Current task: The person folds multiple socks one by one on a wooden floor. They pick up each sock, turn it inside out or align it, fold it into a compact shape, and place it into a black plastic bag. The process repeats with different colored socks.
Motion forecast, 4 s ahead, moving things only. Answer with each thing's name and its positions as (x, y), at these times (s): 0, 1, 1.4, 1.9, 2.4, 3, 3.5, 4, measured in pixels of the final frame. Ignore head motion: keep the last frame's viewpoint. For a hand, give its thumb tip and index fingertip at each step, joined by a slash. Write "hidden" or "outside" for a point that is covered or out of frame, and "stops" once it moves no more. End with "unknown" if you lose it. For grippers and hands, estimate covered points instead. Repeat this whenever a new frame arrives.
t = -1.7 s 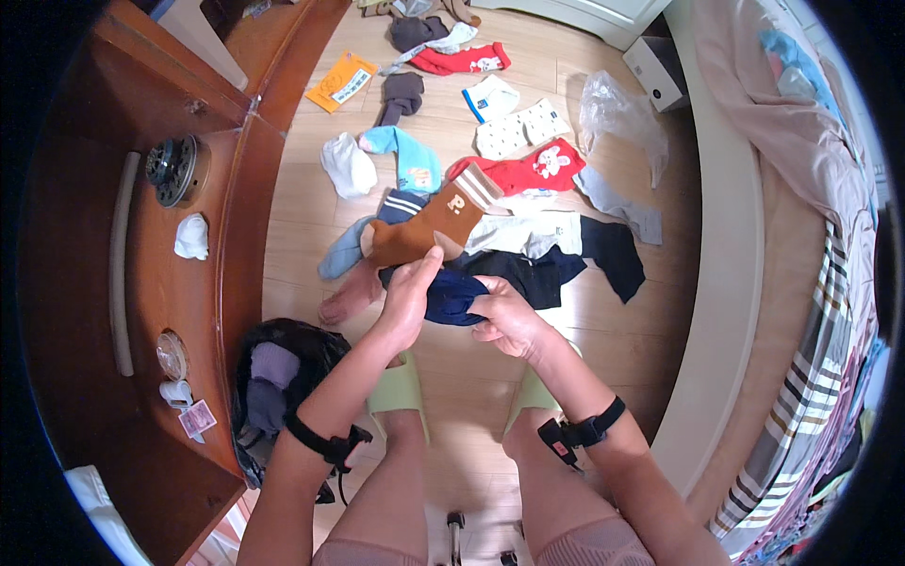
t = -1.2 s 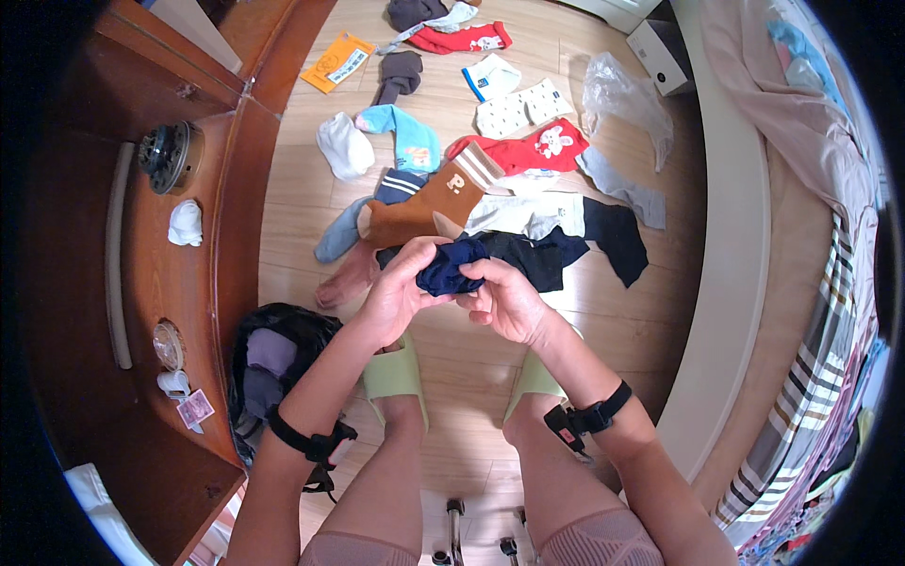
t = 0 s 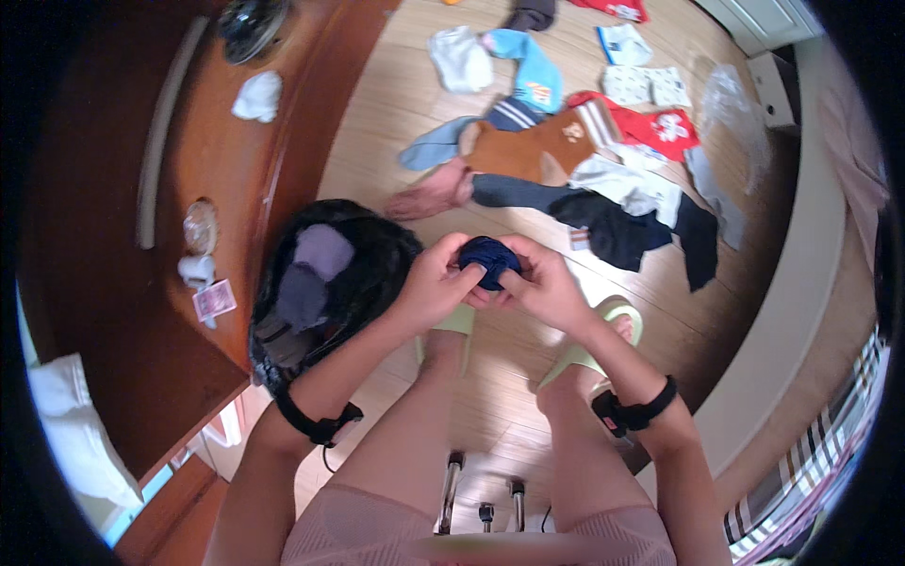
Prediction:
navy blue sock bundle: (488, 260) (344, 256) hidden hidden hidden hidden hidden hidden
brown sock with letter P: (537, 147) (537, 147) (537, 147) (541, 146) (616, 229) (580, 231) (601, 225) (601, 225)
pink sock with navy striped cuff: (438, 187) (438, 187) (438, 187) (438, 187) (438, 187) (438, 187) (482, 149) (569, 187)
left hand: (482, 263)/(484, 246) (341, 255)/(335, 237) (444, 217)/(447, 206) (476, 145)/(470, 119) (574, 277)/(563, 261) (490, 228)/(492, 217) (466, 158)/(452, 151) (525, 187)/(520, 179)
right hand: (501, 273)/(486, 243) (416, 247)/(405, 238) (527, 234)/(521, 222) (572, 199)/(569, 189) (610, 194)/(582, 181) (623, 250)/(611, 251) (639, 251)/(637, 251) (589, 247)/(568, 232)

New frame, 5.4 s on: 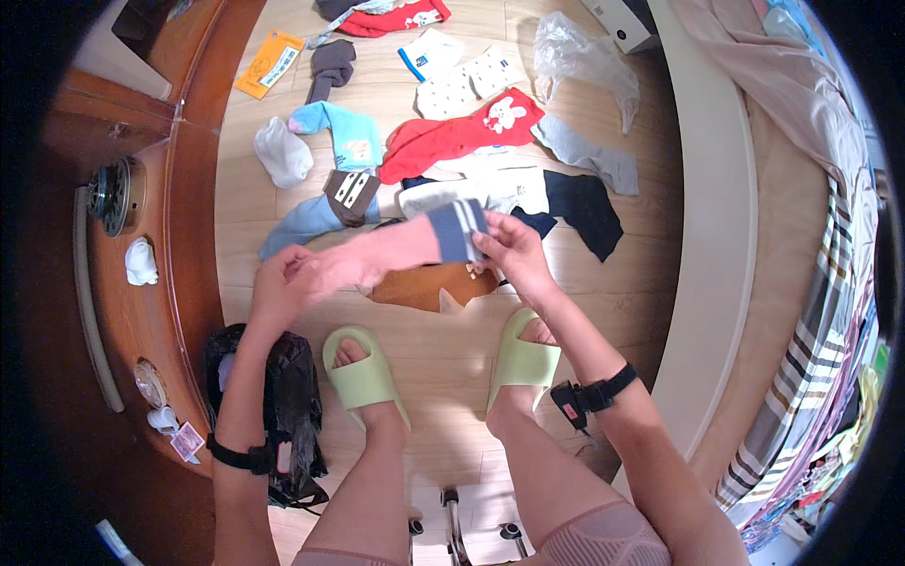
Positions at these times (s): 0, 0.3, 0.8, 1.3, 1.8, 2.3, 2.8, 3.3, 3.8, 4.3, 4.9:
pink sock with navy striped cuff: (396, 246) (378, 221) (381, 241) stops
red sock with white bunny: (464, 134) (464, 134) (404, 206) (417, 229) (424, 230) (446, 248) (402, 206) stops
left hand: (314, 264)/(312, 260) (311, 239)/(311, 226) (411, 208)/(407, 181) (388, 202)/(393, 213) (374, 205)/(375, 216) (392, 280)/(393, 272) (329, 211)/(323, 205) (334, 190)/(323, 171) (337, 219)/(311, 166) (335, 215)/(311, 169) (330, 205)/(309, 163)
right hand: (477, 231)/(475, 216) (479, 160)/(484, 139) (416, 201)/(419, 187) (457, 233)/(462, 241) (472, 252)/(476, 250) (501, 220)/(502, 215) (479, 188)/(491, 176) (490, 134)/(493, 120) (437, 43)/(436, 19) (440, 38)/(432, 24) (401, 14)/(407, 8)

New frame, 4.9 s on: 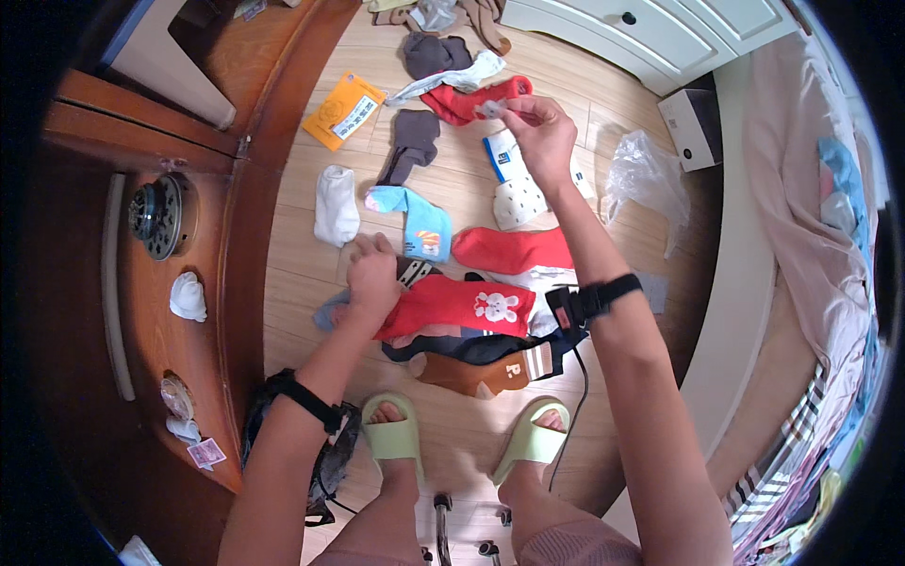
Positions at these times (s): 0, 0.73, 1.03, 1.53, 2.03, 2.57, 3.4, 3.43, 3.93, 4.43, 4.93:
red sock with white bunny: (475, 100) (538, 333) (522, 355) (501, 358) (495, 358) (500, 363) (505, 377) (507, 378) (489, 371) (460, 289) (451, 279)
left hand: (390, 274)/(377, 229) (485, 346)/(477, 323) (439, 351)/(440, 338) (442, 370)/(440, 356) (427, 382)/(429, 380) (478, 353)/(467, 345) (477, 362)/(465, 358) (478, 367)/(469, 359) (445, 384)/(451, 370) (395, 286)/(394, 285) (379, 280)/(370, 284)
right hand: (503, 109)/(509, 102) (648, 297)/(630, 305) (616, 344)/(603, 351) (554, 358)/(568, 345) (567, 375)/(566, 369) (563, 362)/(565, 352) (561, 375)/(563, 364) (564, 372)/(563, 364) (565, 346)/(557, 348) (524, 289)/(516, 288) (522, 282)/(524, 284)

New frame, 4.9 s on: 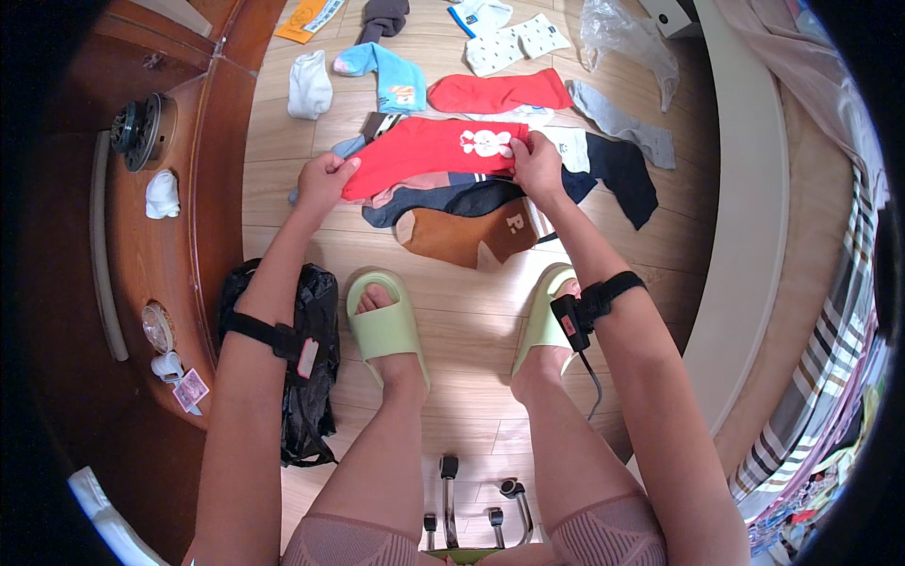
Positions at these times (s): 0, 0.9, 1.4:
red sock with white bunny: hidden (436, 152) (439, 222)
red sock with white bunny: (433, 149) (439, 148) (440, 216)
left hand: (356, 159)/(348, 167) (397, 170)/(406, 182) (430, 193)/(461, 192)
right hand: (509, 137)/(514, 144) (423, 210)/(416, 154) (445, 306)/(420, 283)

